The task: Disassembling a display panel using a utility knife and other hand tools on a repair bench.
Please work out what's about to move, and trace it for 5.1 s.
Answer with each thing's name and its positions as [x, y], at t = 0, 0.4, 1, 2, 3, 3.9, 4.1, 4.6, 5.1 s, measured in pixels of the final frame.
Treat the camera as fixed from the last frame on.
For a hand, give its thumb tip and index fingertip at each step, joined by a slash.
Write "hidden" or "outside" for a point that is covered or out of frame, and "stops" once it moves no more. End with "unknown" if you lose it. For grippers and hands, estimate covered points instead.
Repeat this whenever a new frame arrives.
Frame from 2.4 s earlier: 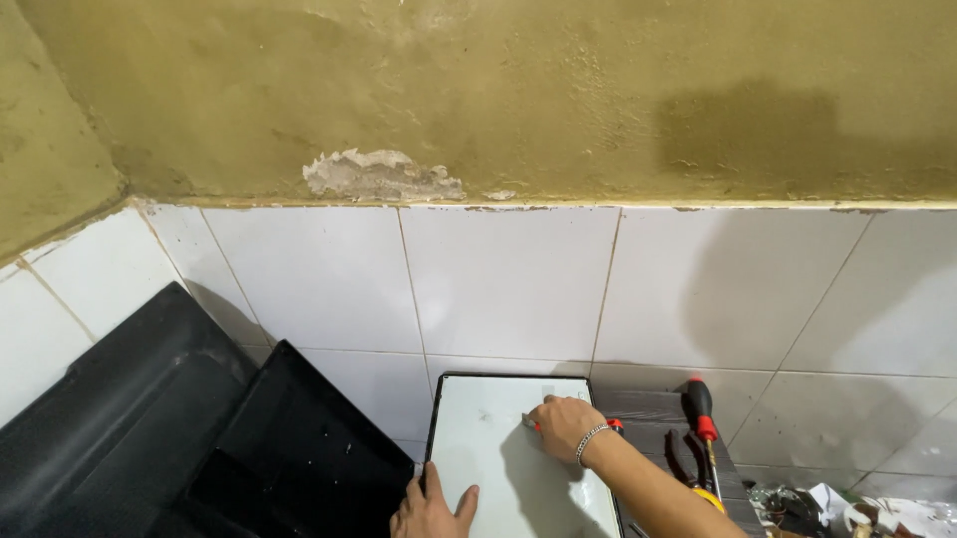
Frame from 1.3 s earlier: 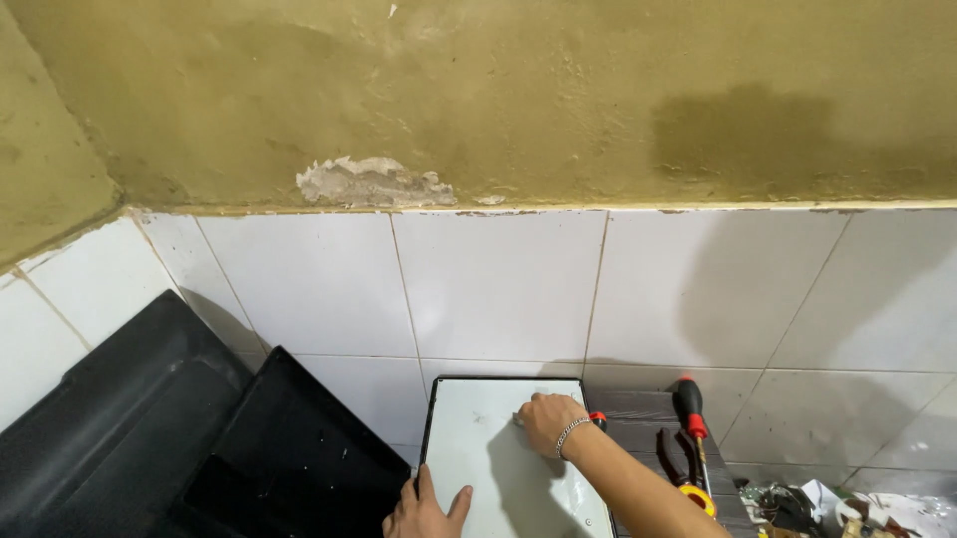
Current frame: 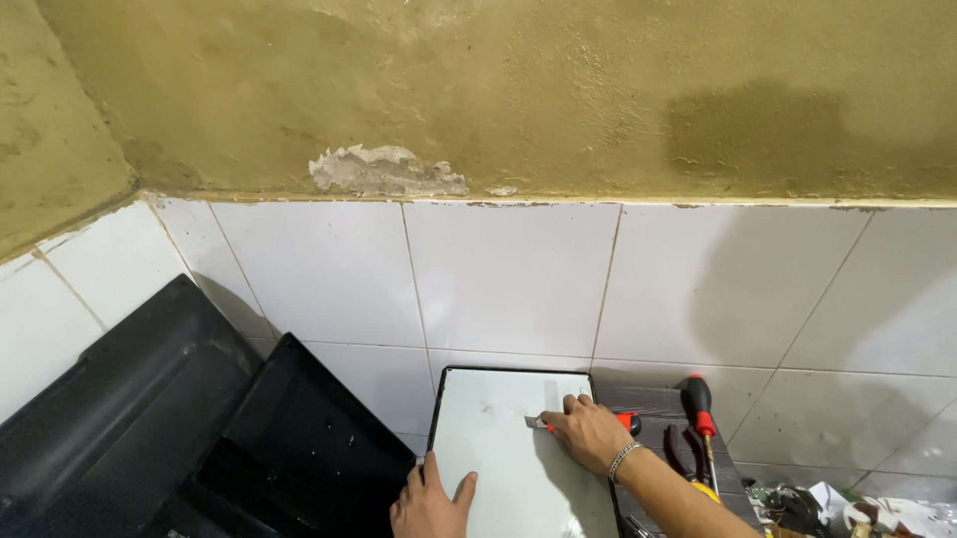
red utility knife: [583, 423] [582, 423] [579, 421] [572, 421] [563, 412] [568, 411] [556, 406] [561, 410] [569, 410]
right hand: [558, 426]/[546, 416] [565, 424]/[544, 417] [563, 423]/[540, 413] [556, 423]/[527, 413] [547, 415]/[526, 414] [550, 411]/[529, 411] [540, 409]/[525, 412] [545, 412]/[532, 414] [552, 411]/[535, 414]

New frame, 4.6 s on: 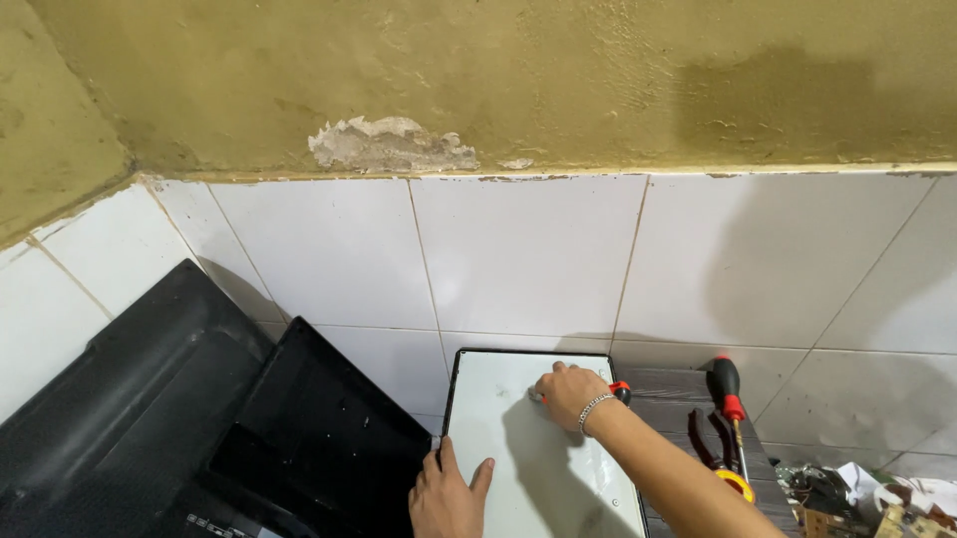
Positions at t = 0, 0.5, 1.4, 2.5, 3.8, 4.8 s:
red utility knife: [580, 393] [588, 393] [551, 393] [613, 451] [613, 454] [566, 402]
left hand: [490, 462]/[444, 441] [490, 462]/[445, 443] [494, 465]/[447, 442] [493, 452]/[441, 429] [558, 476]/[512, 435] [556, 478]/[510, 433]
right hand: [563, 395]/[549, 397] [570, 394]/[552, 397] [524, 394]/[517, 395] [586, 412]/[587, 428] [603, 403]/[593, 425] [534, 407]/[514, 395]

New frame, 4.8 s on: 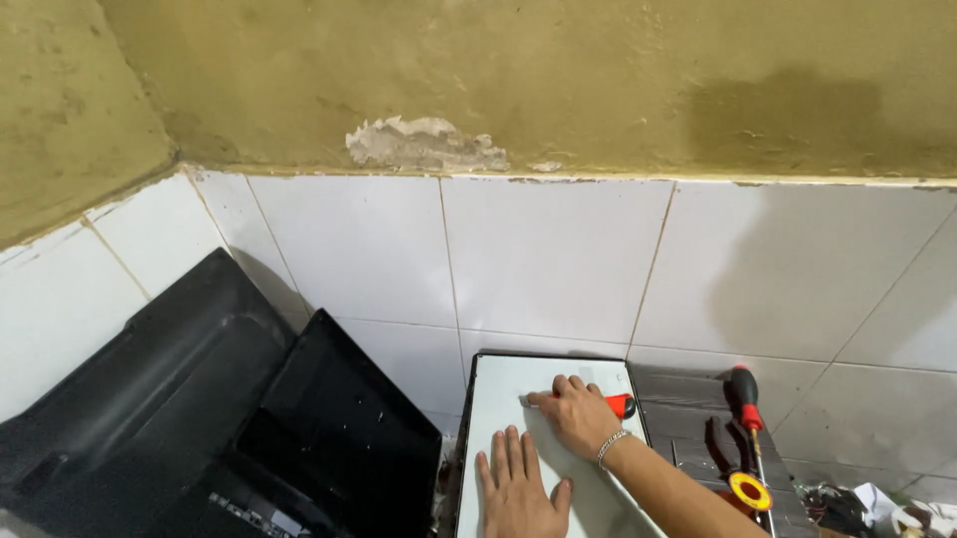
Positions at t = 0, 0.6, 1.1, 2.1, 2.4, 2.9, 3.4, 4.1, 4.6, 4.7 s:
red utility knife: [582, 405] [581, 404] [586, 403] [586, 416] [578, 417] [574, 408] [572, 400] [570, 413] [585, 448] [590, 454]
right hand: [550, 409]/[530, 397] [553, 416]/[533, 405] [555, 412]/[535, 396] [549, 418]/[531, 404] [545, 417]/[529, 403] [543, 407]/[525, 403] [545, 403]/[526, 401] [544, 414]/[524, 410] [569, 451]/[556, 430] [561, 451]/[557, 432]

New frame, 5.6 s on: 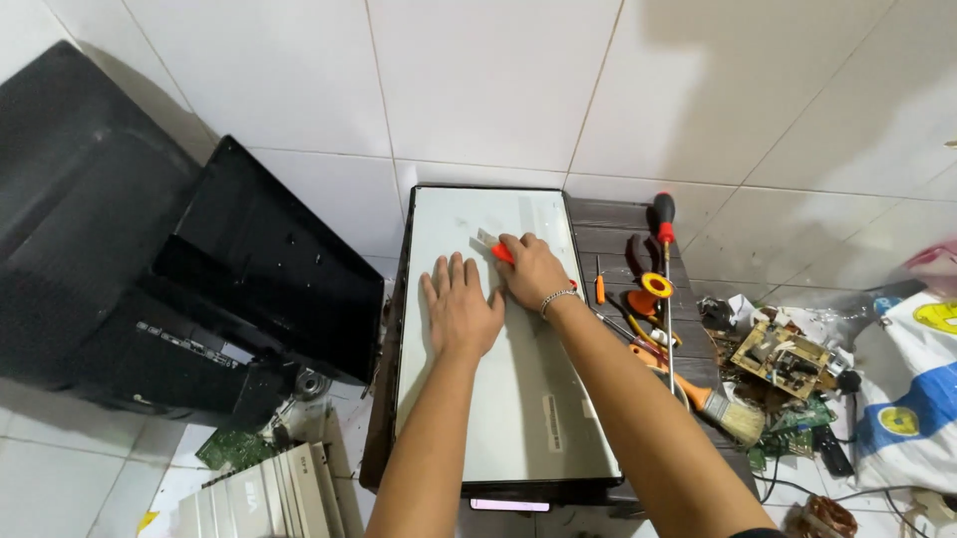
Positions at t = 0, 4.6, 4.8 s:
right hand: [499, 262]/[501, 244] [527, 313]/[535, 280] [517, 303]/[523, 271]

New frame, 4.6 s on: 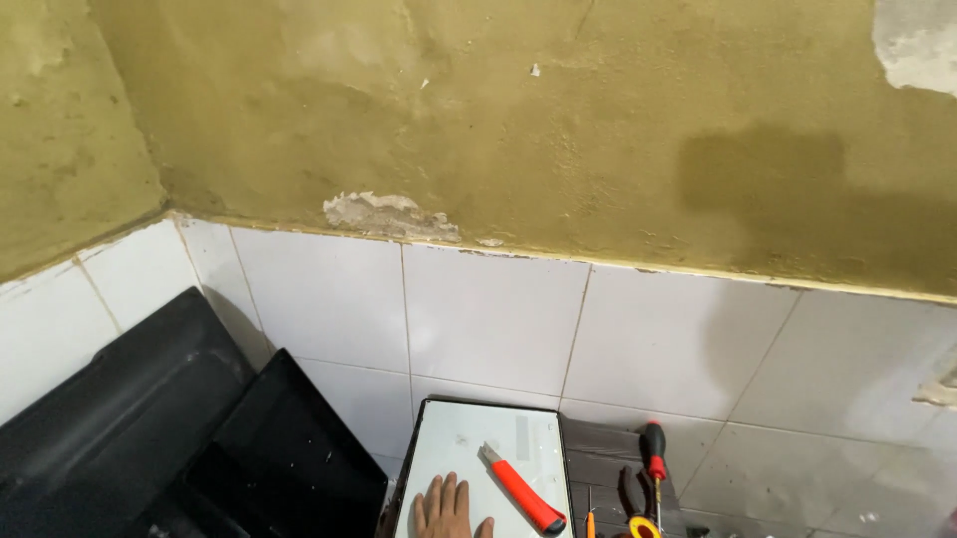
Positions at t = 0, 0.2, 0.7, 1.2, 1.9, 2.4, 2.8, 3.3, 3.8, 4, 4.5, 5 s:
red utility knife: [522, 492] [515, 489] [518, 501] [512, 523] [515, 526] [539, 498] [535, 482] [533, 484] [528, 481] [527, 479] [529, 471] [518, 474]
left hand: [490, 518]/[463, 481] [494, 517]/[462, 489] [489, 535]/[462, 494] [488, 531]/[461, 493] [488, 536]/[464, 501] [492, 536]/[460, 490] [491, 535]/[461, 485] outside/[461, 483] outside/[464, 484] stops
right hand: outside/[538, 504] [519, 530]/[527, 491] [526, 528]/[524, 496] [497, 527]/[520, 515] [504, 524]/[523, 517] [541, 498]/[523, 465] [532, 480]/[523, 468] [525, 470]/[519, 467] [520, 472]/[519, 469] [522, 474]/[516, 471] [524, 469]/[520, 473] [510, 468]/[508, 470]

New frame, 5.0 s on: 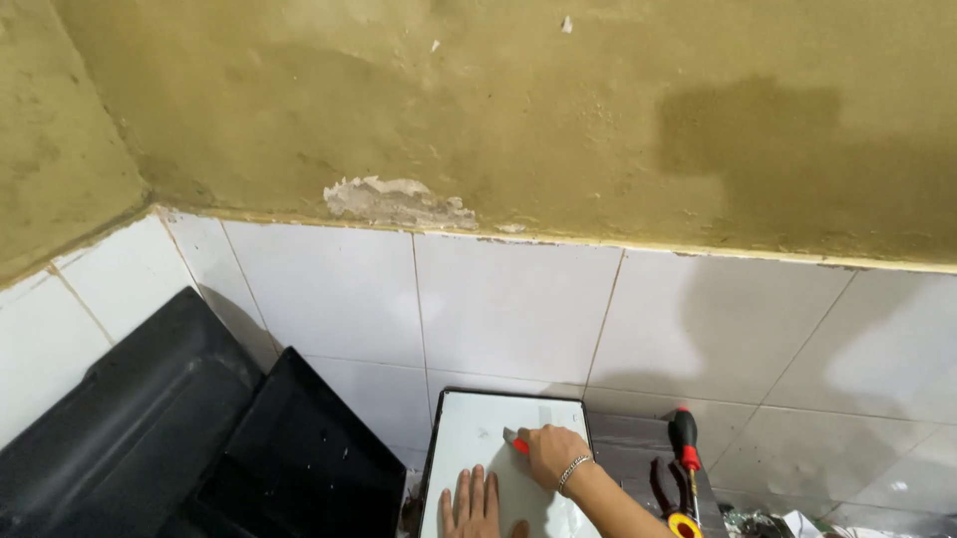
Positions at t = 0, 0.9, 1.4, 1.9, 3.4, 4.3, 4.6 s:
red utility knife: [541, 454] [514, 440] [524, 442] [526, 443] [525, 443] [520, 439] [517, 441]
right hand: [534, 450]/[530, 450] [516, 441]/[509, 438] [515, 444]/[511, 442] [522, 441]/[515, 442] [524, 446]/[512, 447] [525, 439]/[513, 439] [516, 442]/[503, 440]

